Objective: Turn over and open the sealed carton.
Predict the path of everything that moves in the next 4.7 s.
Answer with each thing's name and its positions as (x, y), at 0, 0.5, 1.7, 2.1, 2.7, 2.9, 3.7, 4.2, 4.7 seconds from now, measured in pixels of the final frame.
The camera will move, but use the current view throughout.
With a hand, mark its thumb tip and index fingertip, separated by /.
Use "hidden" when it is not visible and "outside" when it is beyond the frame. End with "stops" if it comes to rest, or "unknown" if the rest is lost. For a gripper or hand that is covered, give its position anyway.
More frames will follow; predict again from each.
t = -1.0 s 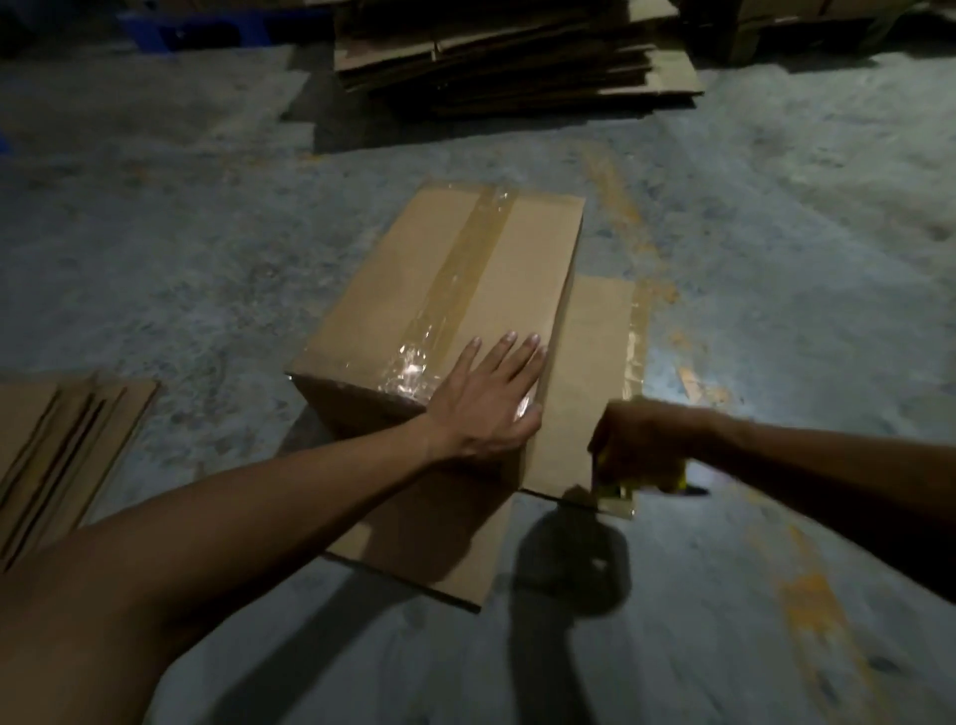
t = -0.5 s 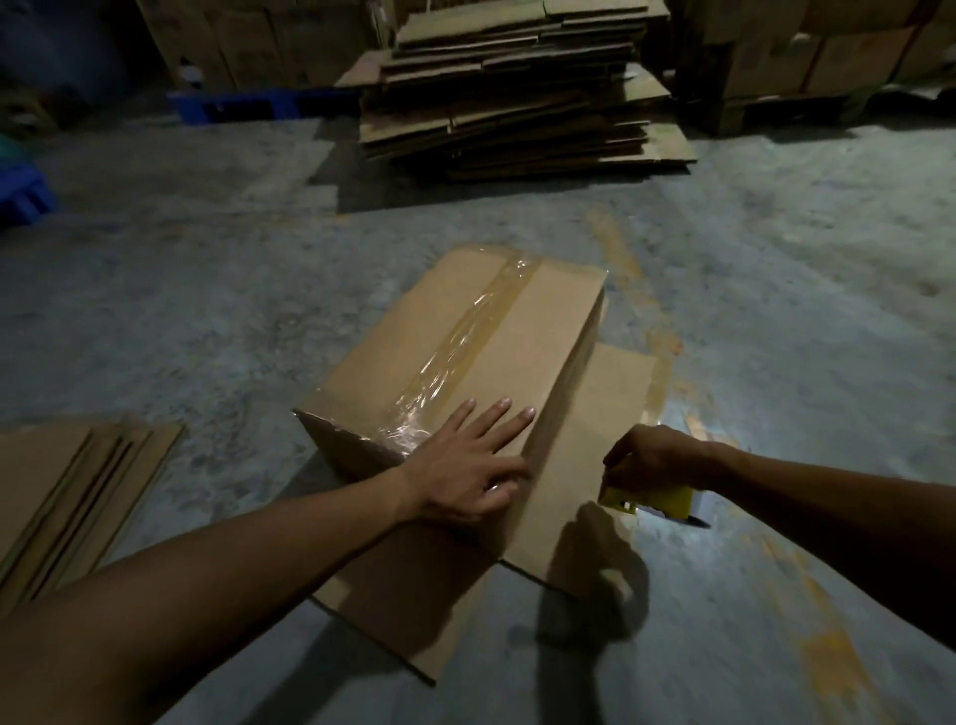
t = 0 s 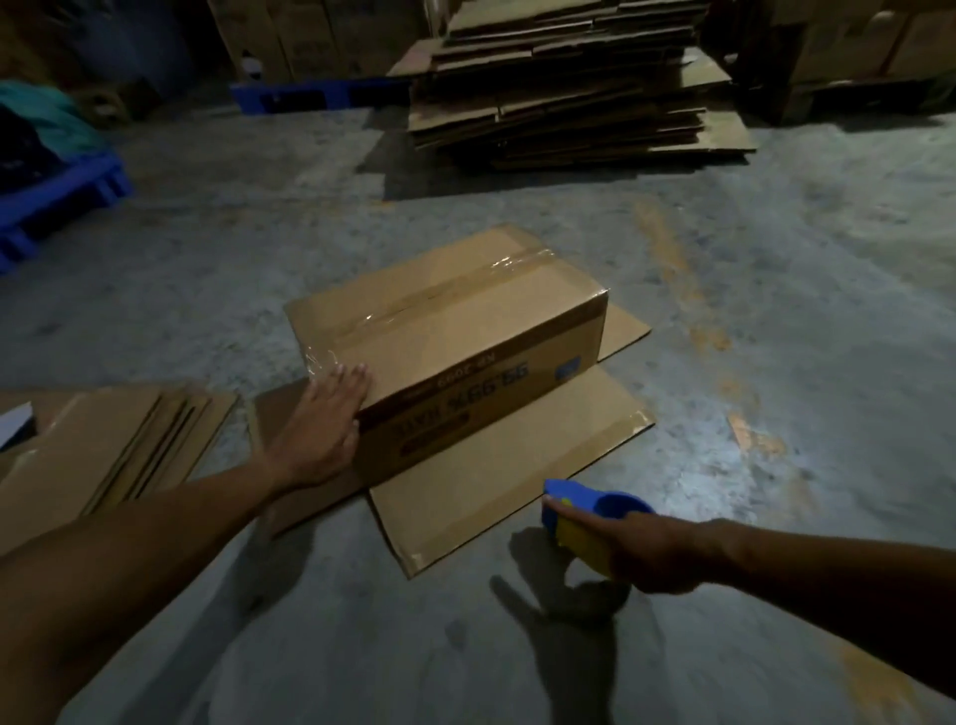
brown cardboard carton: (456, 359) (450, 353) (506, 344) (535, 134) (565, 300) (559, 322) (558, 287) (546, 324) (546, 332)
blue and yellow tape dispenser: (593, 520) (513, 571) (540, 554) stops
left hand: (357, 422)/(367, 369) (363, 370)/(308, 365) (390, 324)/(340, 308) (395, 209)/(316, 161) (436, 343)/(380, 290) (419, 273)/(356, 243) (413, 254)/(388, 222) (421, 394)/(383, 362) (431, 383)/(395, 390)
right hand: (609, 571)/(548, 503) (526, 606)/(488, 563) (620, 311)/(634, 289) (674, 217)/(761, 134) (699, 311)/(779, 235) (723, 234)/(797, 192) (714, 241)/(747, 197) (666, 392)/(706, 331) (665, 387)/(709, 364)

